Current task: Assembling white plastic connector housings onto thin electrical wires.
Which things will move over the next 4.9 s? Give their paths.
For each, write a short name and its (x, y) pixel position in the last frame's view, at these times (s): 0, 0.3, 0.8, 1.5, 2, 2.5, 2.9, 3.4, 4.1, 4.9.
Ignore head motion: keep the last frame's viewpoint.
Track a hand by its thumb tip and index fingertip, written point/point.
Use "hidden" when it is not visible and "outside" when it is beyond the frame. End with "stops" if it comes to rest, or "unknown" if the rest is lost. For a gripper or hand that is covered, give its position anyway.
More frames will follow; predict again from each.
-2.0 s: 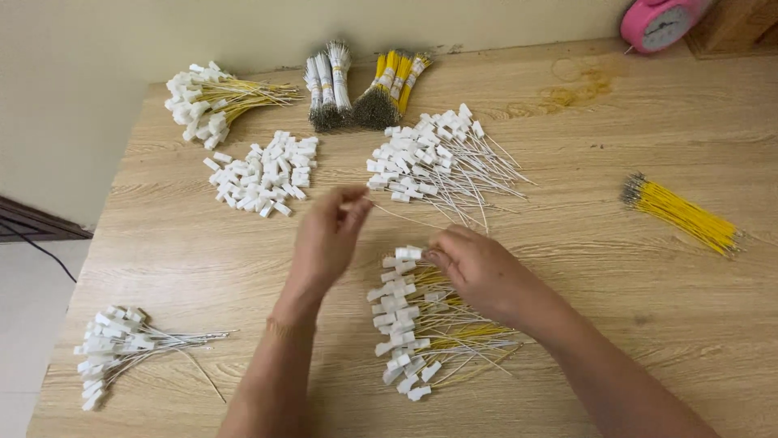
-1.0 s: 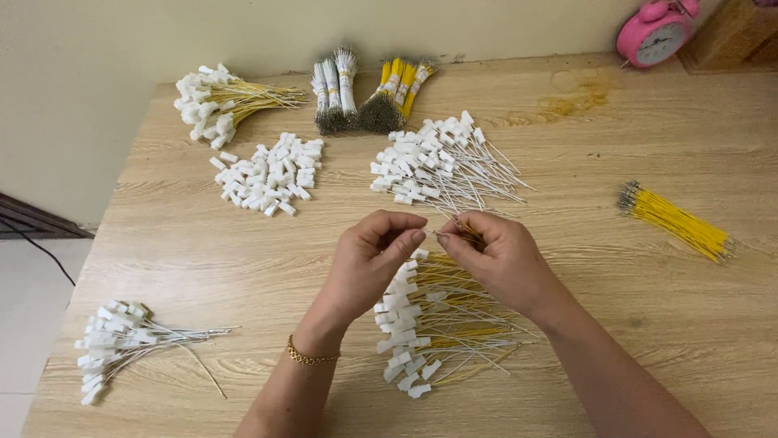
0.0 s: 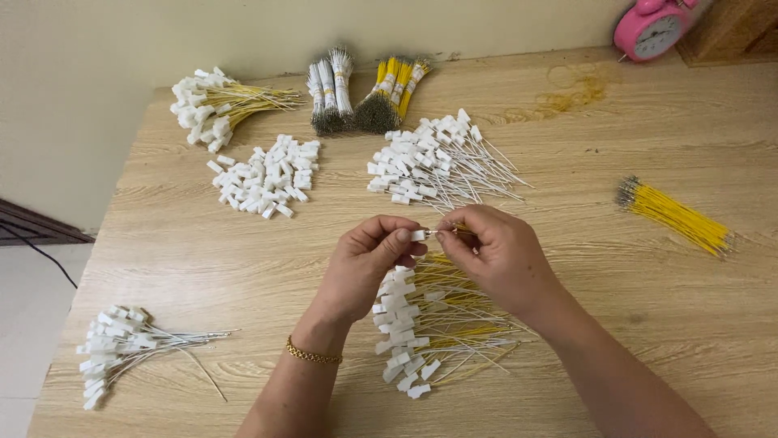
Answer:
white connector with wire: (418, 235) (421, 239) (424, 244) (416, 252) (416, 252) (416, 252) hidden hidden hidden hidden
white connector with wire: hidden hidden hidden hidden hidden (407, 192) (405, 229) (412, 233) (421, 237) (410, 251)
small bunch of yellow wires: (462, 230) (458, 230) (451, 240) (490, 201) (489, 212) (489, 216) (450, 228) (450, 229) (443, 231) (509, 189)
left hand: (403, 232)/(415, 229) (406, 235)/(416, 231) (416, 241)/(423, 238) (412, 201)/(415, 194) (425, 203)/(421, 195) (409, 199)/(410, 186) (403, 234)/(407, 219) (401, 236)/(407, 223) (412, 240)/(415, 231) (381, 230)/(380, 223)
right hand: (442, 238)/(443, 232) (438, 243)/(439, 237) (438, 240)/(441, 243) (481, 210)/(479, 211) (469, 219)/(467, 217) (473, 217)/(472, 219) (440, 235)/(446, 226) (438, 237)/(445, 232) (432, 240)/(442, 241) (513, 188)/(506, 179)

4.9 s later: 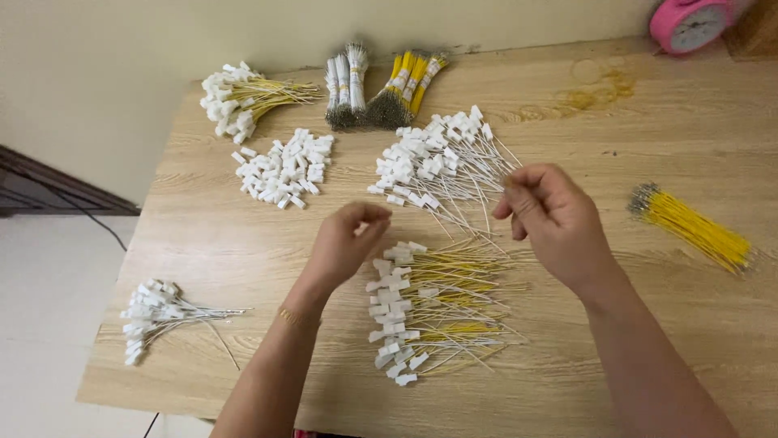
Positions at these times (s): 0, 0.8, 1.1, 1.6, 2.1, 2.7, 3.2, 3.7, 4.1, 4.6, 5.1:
white connector with wire: hidden (407, 182) (399, 202) (372, 226) (361, 230) (402, 245) (421, 268) hidden hidden hidden hidden
white connector with wire: hidden hidden hidden hidden hidden hidden hidden hidden (400, 200) (382, 228) (388, 233)
small bunch of yellow wires: (511, 191) (483, 218) (449, 203) (405, 224) (394, 221) (423, 240) (446, 263) (476, 235) (459, 226) (410, 227) (412, 231)
left hand: (386, 225)/(387, 218) (403, 186)/(402, 176) (412, 212)/(406, 195) (362, 230)/(373, 214) (353, 231)/(364, 219) (389, 242)/(400, 236) (384, 226)/(389, 212) (427, 214)/(434, 203) (408, 210)/(408, 196) (364, 217)/(380, 225) (370, 217)/(384, 234)
right hand: (515, 190)/(509, 181) (476, 224)/(466, 219) (440, 210)/(435, 203) (390, 231)/(394, 226) (382, 233)/(388, 228) (412, 246)/(420, 242) (437, 265)/(445, 265) (464, 247)/(467, 226) (450, 234)/(452, 228) (404, 232)/(406, 222) (405, 233)/(411, 227)

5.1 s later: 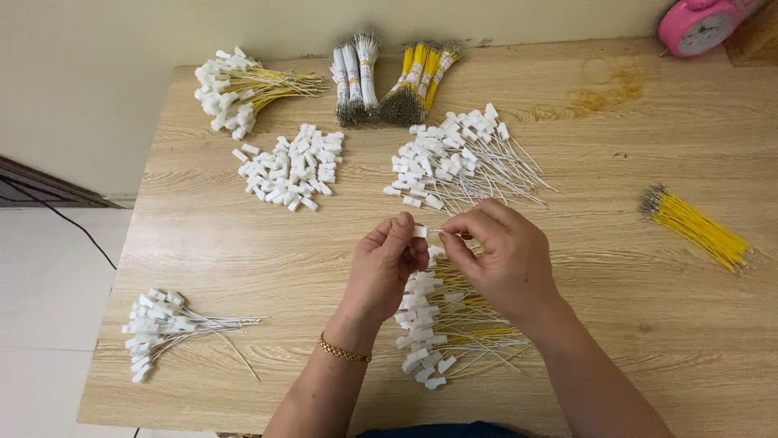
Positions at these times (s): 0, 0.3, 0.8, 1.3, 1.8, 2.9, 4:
white connector with wire: (419, 231) (423, 234) (432, 247) (439, 262) hidden hidden hidden
white connector with wire: hidden hidden hidden hidden (438, 200) (409, 218) (427, 224)
small bunch of yellow wires: hidden hidden hidden hidden hidden (678, 178) (510, 202)
large loose bundle of yellow wires: (695, 227) (695, 227) (695, 227) (695, 227) (702, 216) (661, 240) (661, 240)
left hand: (402, 216)/(415, 232) (408, 218)/(416, 238) (419, 231)/(422, 248) (412, 216)/(413, 210) (435, 205)/(435, 194) (412, 228)/(413, 210) (420, 224)/(429, 214)
right hand: (444, 236)/(452, 229) (441, 246)/(441, 237) (445, 250)/(449, 247) (461, 266)/(472, 270) (684, 199)/(690, 189) (675, 186)/(677, 184) (491, 209)/(480, 207)

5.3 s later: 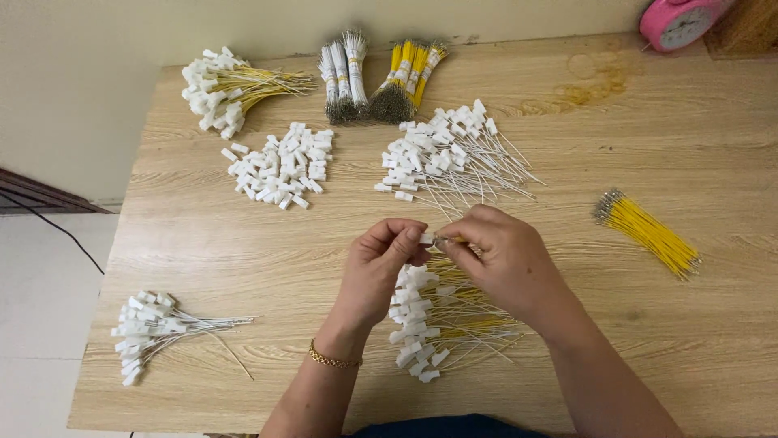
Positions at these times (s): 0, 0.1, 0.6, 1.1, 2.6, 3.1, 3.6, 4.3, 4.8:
white connector with wire: (404, 196) (404, 196) (404, 196) (404, 196) (420, 226) (421, 229) (421, 231) (428, 241) (436, 244)
small bunch of yellow wires: (451, 241) (462, 234) (454, 240) (451, 248) (480, 223) (468, 235) (468, 240) (465, 238) (463, 245)
left hand: (412, 231)/(423, 229) (409, 231)/(420, 229) (405, 232)/(417, 232) (418, 247)/(426, 246) (411, 227)/(417, 214) (406, 227)/(416, 216) (407, 230)/(416, 217) (415, 240)/(424, 230) (429, 243)/(436, 233)
right hand: (444, 247)/(444, 239) (445, 244)/(446, 238) (442, 249)/(448, 244) (442, 256)/(448, 258) (453, 230)/(450, 224) (450, 241)/(451, 231) (449, 247)/(453, 242) (450, 247)/(457, 244) (455, 250)/(459, 250)

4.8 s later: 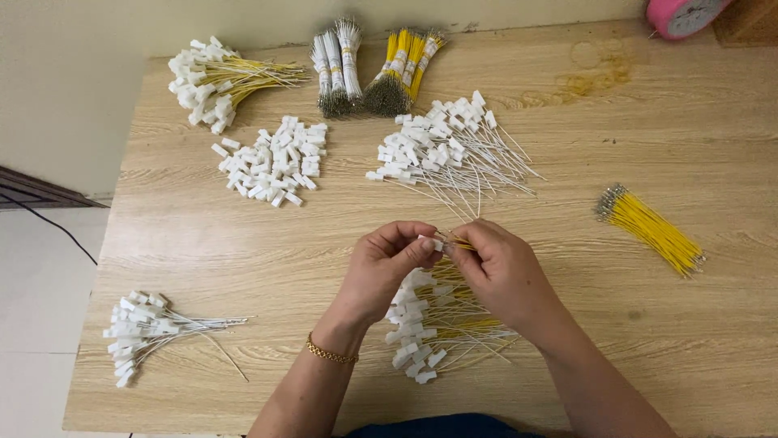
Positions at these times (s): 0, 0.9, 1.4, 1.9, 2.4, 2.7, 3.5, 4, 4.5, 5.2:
white connector with wire: (374, 175) (373, 176) (408, 226) (418, 233) (424, 238) (426, 240) (424, 245) hidden hidden hidden
white connector with wire: hidden hidden hidden hidden hidden hidden hidden (390, 153) (387, 167) (427, 223)
small bunch of yellow wires: (459, 243) (477, 215) (463, 224) (469, 232) (462, 239) (462, 236) (450, 252) (487, 212) (480, 214) (457, 223)
left hand: (424, 242)/(432, 231) (376, 183)/(367, 175) (408, 230)/(413, 218) (405, 231)/(413, 218) (409, 237)/(417, 227) (409, 236)/(419, 228) (394, 198)/(396, 189) (392, 158)/(386, 145) (383, 166)/(380, 158) (421, 226)/(428, 222)
right hand: (451, 249)/(455, 249) (467, 220)/(465, 219) (445, 232)/(440, 223) (452, 241)/(451, 230) (444, 247)/(443, 241) (448, 245)/(452, 241) (450, 260)/(454, 262) (482, 221)/(485, 218) (466, 221)/(462, 216) (444, 231)/(440, 229)

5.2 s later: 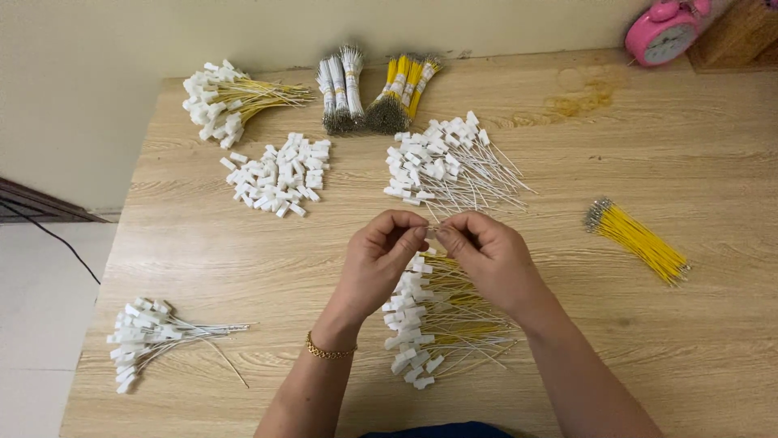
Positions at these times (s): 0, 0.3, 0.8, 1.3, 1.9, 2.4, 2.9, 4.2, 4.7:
white connector with wire: (425, 229) (429, 232) (427, 234) (423, 236) (431, 240) (425, 250) hidden hidden hidden
white connector with wire: hidden hidden hidden hidden hidden hidden (417, 210) (421, 240) (425, 246)
small bunch of yellow wires: (453, 229) (458, 230) (464, 233) (458, 237) (457, 240) (459, 253) (478, 226) (460, 239) (453, 246)
left hand: (420, 231)/(426, 227) (424, 233)/(429, 231) (410, 232)/(419, 222) (408, 233)/(417, 226) (420, 236)/(425, 232) (428, 202)/(430, 189) (429, 220)/(429, 203) (419, 242)/(424, 234) (425, 248)/(429, 240)
right hand: (442, 236)/(438, 235) (443, 237)/(438, 233) (446, 241)/(446, 232) (445, 244)/(448, 242) (443, 243)/(446, 243) (456, 258)/(455, 266) (463, 235)/(460, 225) (447, 245)/(447, 238) (443, 248)/(444, 245)

